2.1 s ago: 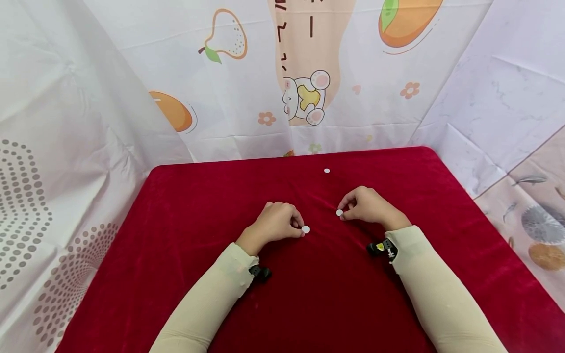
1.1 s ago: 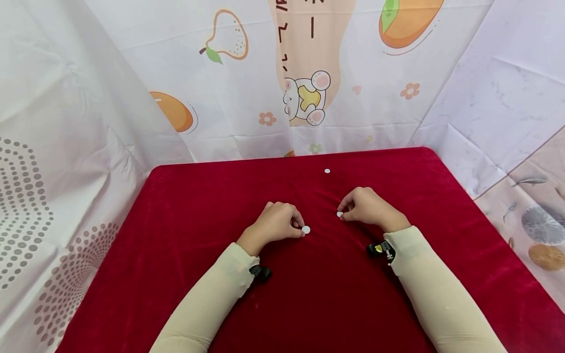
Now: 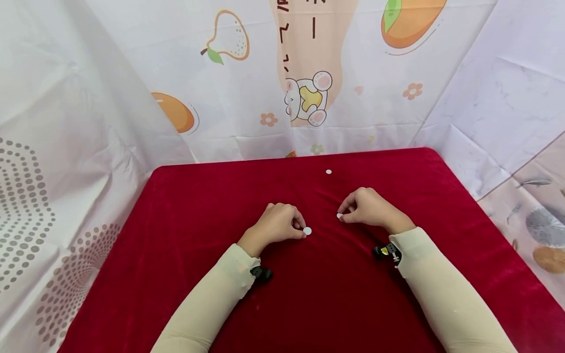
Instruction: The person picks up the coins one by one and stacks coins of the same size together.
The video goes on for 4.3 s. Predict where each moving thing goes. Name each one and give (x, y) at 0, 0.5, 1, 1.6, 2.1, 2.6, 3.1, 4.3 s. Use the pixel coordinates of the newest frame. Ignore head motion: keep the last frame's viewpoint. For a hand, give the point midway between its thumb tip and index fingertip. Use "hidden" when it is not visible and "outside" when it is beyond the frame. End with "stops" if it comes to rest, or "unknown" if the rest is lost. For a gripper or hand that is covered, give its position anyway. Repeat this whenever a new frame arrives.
small silver coin: (339, 216) (343, 222) (343, 230) stops
left hand: (303, 235) (303, 235) (303, 235) (303, 236) (303, 235) (303, 235) (303, 235) (308, 222)
right hand: (340, 219) (343, 227) (345, 234) stops

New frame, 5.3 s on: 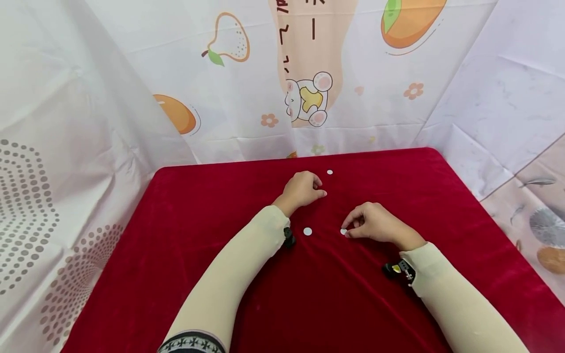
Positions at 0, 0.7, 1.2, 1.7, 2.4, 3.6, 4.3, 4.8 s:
small silver coin: (329, 172) (329, 172) (329, 172) (331, 172) (331, 176) hidden (334, 183) (331, 188)
left hand: (322, 191) (326, 175) (327, 172) (330, 175) (332, 178) (335, 182) (332, 184) (329, 188)

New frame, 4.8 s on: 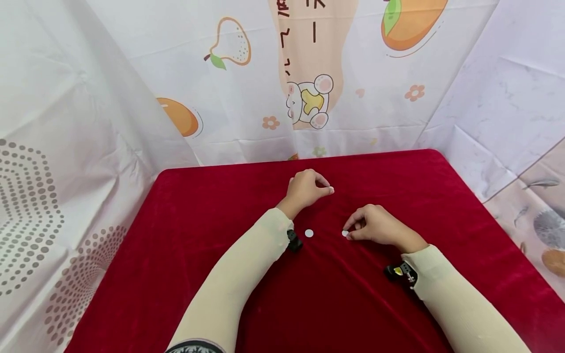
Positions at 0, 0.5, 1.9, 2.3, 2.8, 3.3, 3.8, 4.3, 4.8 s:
small silver coin: (332, 189) (333, 195) (335, 215) (336, 219) (338, 226) (341, 230) stops
stack of large silver coins: (309, 233) (309, 233) (309, 233) (279, 229) stops
left hand: (330, 190) (331, 196) (334, 217) (336, 222) (339, 228) (341, 233) stops

